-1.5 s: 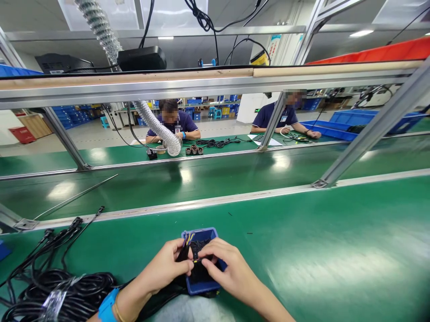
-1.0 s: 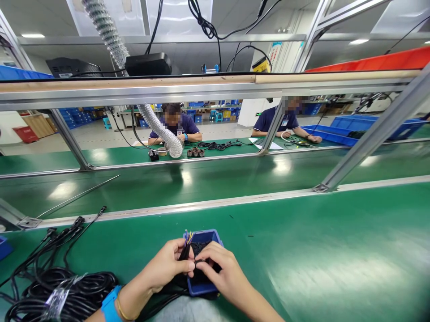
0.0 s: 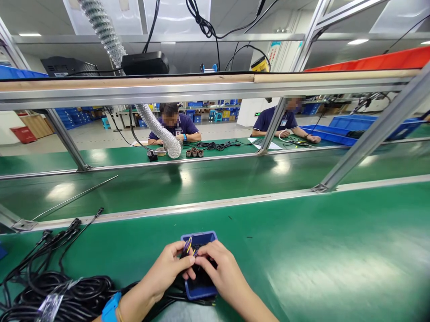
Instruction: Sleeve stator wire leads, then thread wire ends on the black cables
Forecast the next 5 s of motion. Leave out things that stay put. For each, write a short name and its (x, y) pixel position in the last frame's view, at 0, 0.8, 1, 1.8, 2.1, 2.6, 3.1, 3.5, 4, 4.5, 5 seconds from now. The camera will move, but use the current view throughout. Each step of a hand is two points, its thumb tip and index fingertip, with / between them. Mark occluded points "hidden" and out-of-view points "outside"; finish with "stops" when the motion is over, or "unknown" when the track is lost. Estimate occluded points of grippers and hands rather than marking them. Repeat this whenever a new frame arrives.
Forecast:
black cable with colored wire ends: (185, 250) (187, 250) (188, 253) (188, 254) (189, 254) (190, 256) (188, 257) (188, 258) (187, 254) (183, 250) (186, 280)
black cable with colored wire ends: (194, 254) (196, 254) (195, 256) (195, 255) (196, 257) (197, 258) (196, 258) (196, 257) (195, 255) (194, 257) (195, 307)
left hand: (201, 256)/(194, 258) (201, 256)/(195, 259) (201, 261)/(194, 266) (202, 263)/(196, 265) (201, 263)/(196, 268) (203, 268)/(195, 272) (206, 270)/(197, 274) (203, 269)/(197, 269) (202, 262)/(196, 261) (197, 261)/(189, 254) (201, 320)/(193, 301)
right hand: (198, 255)/(197, 261) (197, 253)/(199, 264) (204, 245)/(203, 255) (200, 252)/(200, 260) (204, 243)/(207, 257) (205, 248)/(206, 262) (201, 253)/(202, 266) (209, 240)/(211, 258) (205, 247)/(207, 260) (200, 256)/(195, 250) (212, 258)/(201, 264)

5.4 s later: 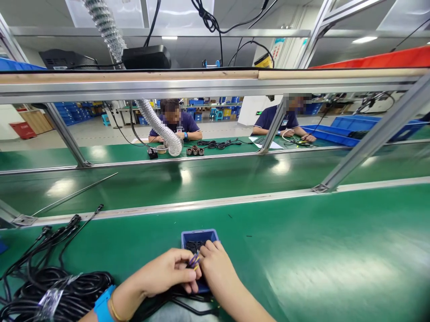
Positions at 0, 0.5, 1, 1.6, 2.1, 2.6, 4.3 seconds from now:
black cable with colored wire ends: (192, 262) (185, 246) (185, 249) (186, 251) stops
left hand: (204, 278)/(201, 278) (195, 251)/(190, 255) (197, 260)/(191, 262) (200, 262)/(192, 264) (199, 261)/(192, 261) (198, 261)/(194, 262) (200, 261)/(191, 259)
right hand: (195, 259)/(198, 266) (197, 255)/(194, 261) (203, 251)/(200, 254) (202, 256)/(201, 258) (202, 255)/(200, 256) (197, 254)/(195, 257) (202, 245)/(196, 244)

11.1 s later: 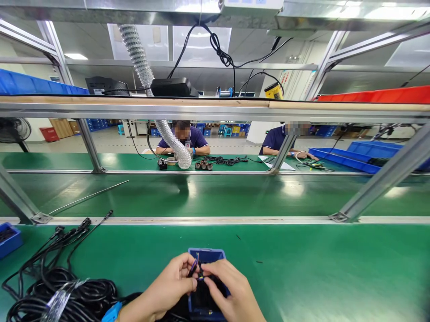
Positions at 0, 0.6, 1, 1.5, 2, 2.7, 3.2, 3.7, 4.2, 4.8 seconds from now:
left hand: (198, 289)/(197, 273) (199, 295)/(194, 278) (204, 264)/(201, 267) (201, 270)/(197, 277) (205, 278)/(200, 280) (206, 280)/(203, 284) (210, 276)/(201, 286) (210, 277)/(202, 287) (210, 278)/(205, 287) (211, 284)/(203, 291)
right hand: (207, 278)/(198, 270) (199, 285)/(201, 288) (207, 289)/(204, 283) (208, 263)/(204, 264) (211, 268)/(206, 260) (219, 272)/(213, 273) (209, 268)/(209, 271) (207, 268)/(206, 270) (206, 271)/(207, 281) (209, 267)/(208, 266)

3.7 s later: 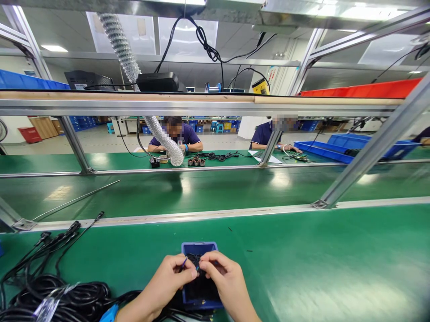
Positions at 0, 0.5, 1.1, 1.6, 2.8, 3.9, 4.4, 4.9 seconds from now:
left hand: (202, 270)/(195, 280) (202, 271)/(198, 279) (203, 276)/(196, 284) (200, 271)/(195, 278) (199, 274)/(192, 271) (194, 270)/(190, 273) (195, 268)/(191, 271) (195, 266)/(190, 269)
right hand: (199, 261)/(199, 264) (198, 264)/(200, 274) (201, 260)/(201, 260) (199, 266)/(195, 269) (203, 275)/(208, 276) (201, 260)/(191, 264) (204, 259)/(199, 261) (205, 263)/(197, 264)

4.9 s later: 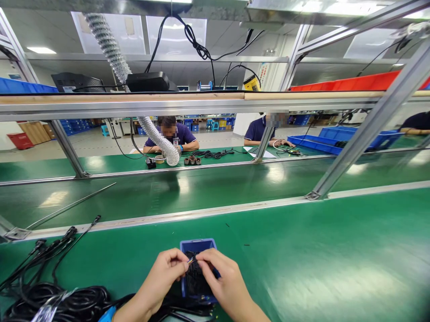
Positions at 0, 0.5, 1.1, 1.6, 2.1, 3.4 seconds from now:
black cable with colored wire ends: (188, 262) (188, 261) (188, 263) (190, 265) (191, 267) (191, 272)
small black sleeve: hidden (195, 259) (197, 257) (223, 238) (228, 249) (228, 249)
left hand: (193, 264)/(188, 267) (195, 260)/(190, 266) (193, 262)/(189, 267) (192, 267)/(190, 269) (193, 267)/(191, 270) (198, 272)/(193, 277)
right hand: (202, 260)/(194, 262) (201, 262)/(194, 264) (205, 256)/(197, 260) (227, 237)/(222, 231) (200, 259)/(196, 250) (200, 260)/(196, 252)

